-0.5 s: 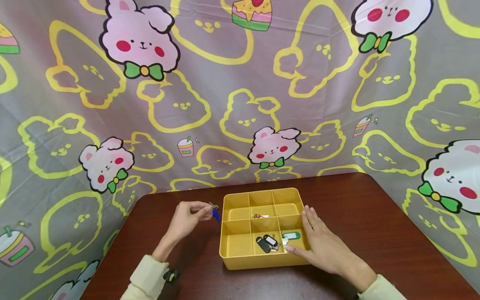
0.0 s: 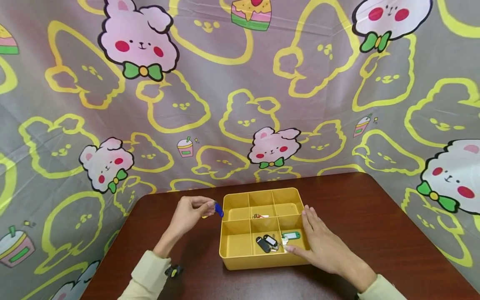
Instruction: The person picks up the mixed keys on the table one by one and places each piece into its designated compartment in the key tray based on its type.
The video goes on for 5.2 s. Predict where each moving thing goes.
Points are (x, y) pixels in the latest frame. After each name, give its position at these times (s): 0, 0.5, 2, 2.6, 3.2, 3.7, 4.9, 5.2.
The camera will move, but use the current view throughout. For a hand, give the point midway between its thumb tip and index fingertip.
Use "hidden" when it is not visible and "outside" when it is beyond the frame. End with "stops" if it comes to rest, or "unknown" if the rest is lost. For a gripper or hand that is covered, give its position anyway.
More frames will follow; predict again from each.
key with blue tag: (218, 209) (219, 208) (230, 201) (234, 200) (238, 198) (238, 196) (242, 197) (242, 198)
left hand: (213, 204) (214, 203) (226, 195) (231, 195) (235, 192) (236, 190) (241, 192) (241, 192)

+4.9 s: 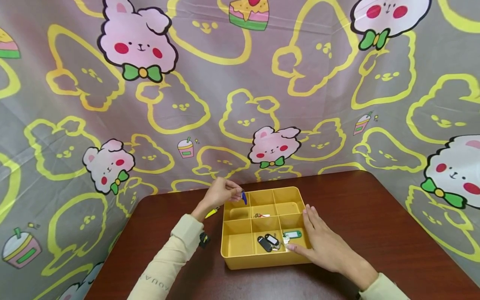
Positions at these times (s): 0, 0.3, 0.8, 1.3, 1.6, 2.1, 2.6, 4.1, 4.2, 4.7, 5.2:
key with blue tag: (243, 197) (243, 197) (247, 206) (236, 218) stops
left hand: (241, 192) (242, 192) (243, 192) (239, 192) (238, 194) (234, 193) (228, 196) (219, 205) stops

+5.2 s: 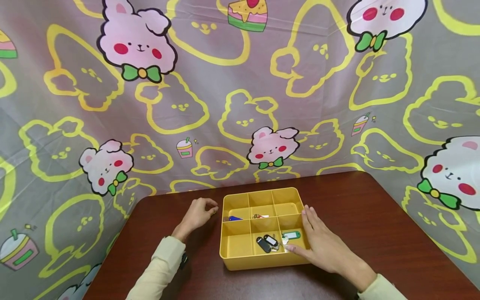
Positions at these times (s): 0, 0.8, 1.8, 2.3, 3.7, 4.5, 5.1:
key with yellow tag: (211, 212) (211, 212) hidden hidden hidden (204, 220) (211, 217)
left hand: (217, 208) (216, 212) (215, 214) (215, 213) (212, 217) (209, 213) (209, 209)

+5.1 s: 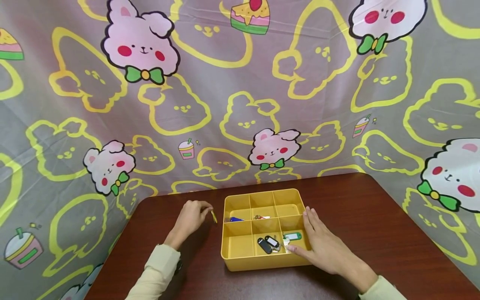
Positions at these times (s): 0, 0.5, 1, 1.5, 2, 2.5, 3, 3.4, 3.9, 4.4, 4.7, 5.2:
key with yellow tag: (214, 216) (214, 215) (212, 213) (214, 210) (219, 209) (223, 211) (230, 213) (234, 217) (236, 218) (240, 221) (242, 221) (244, 222)
left hand: (211, 209) (210, 208) (208, 208) (211, 204) (214, 202) (219, 204) (226, 206) (231, 210) (234, 211) (237, 213) (239, 214) (241, 216)

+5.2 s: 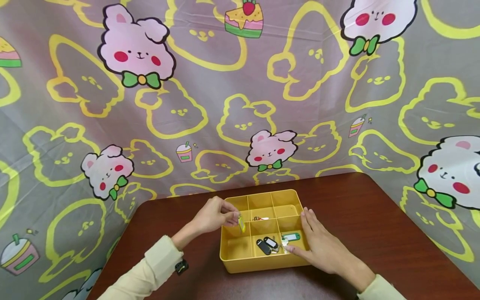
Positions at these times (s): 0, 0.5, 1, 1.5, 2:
key with yellow tag: (241, 223) (242, 225) (241, 249) stops

